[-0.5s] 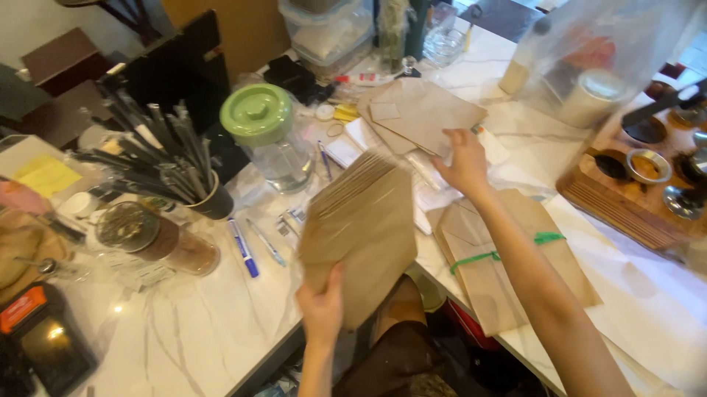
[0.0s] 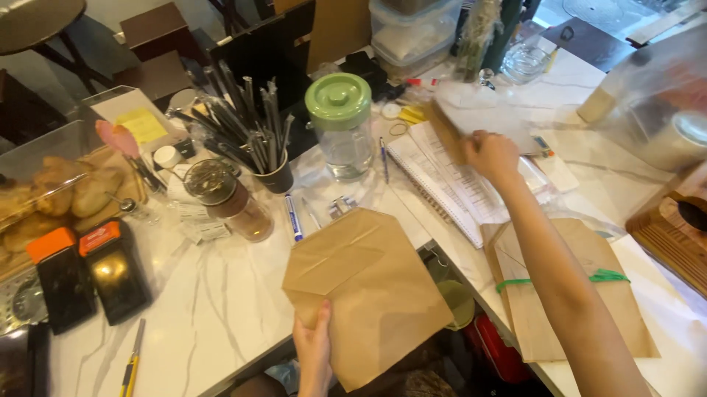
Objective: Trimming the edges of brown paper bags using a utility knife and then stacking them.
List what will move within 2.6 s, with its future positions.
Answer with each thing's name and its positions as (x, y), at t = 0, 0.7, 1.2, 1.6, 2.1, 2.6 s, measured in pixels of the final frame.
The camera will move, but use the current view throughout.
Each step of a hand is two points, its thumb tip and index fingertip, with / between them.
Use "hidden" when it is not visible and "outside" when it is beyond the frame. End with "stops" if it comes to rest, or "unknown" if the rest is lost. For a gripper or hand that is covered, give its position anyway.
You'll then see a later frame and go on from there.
thick stack of brown paper bags: (365, 292) (382, 298) (379, 290) (326, 290) (274, 309) (299, 313)
small bunch of brown paper bags: (475, 119) (460, 177) (385, 289) hidden hidden hidden
left hand: (324, 304)/(318, 294) (338, 305)/(335, 291) (346, 307)/(343, 298) (289, 330)/(288, 318) (250, 356)/(201, 330) (259, 341)/(259, 331)
right hand: (470, 141)/(476, 130) (475, 183)/(465, 170) (376, 378)/(358, 350) (378, 295)/(411, 239) (318, 303)/(326, 254) (343, 308)/(338, 301)

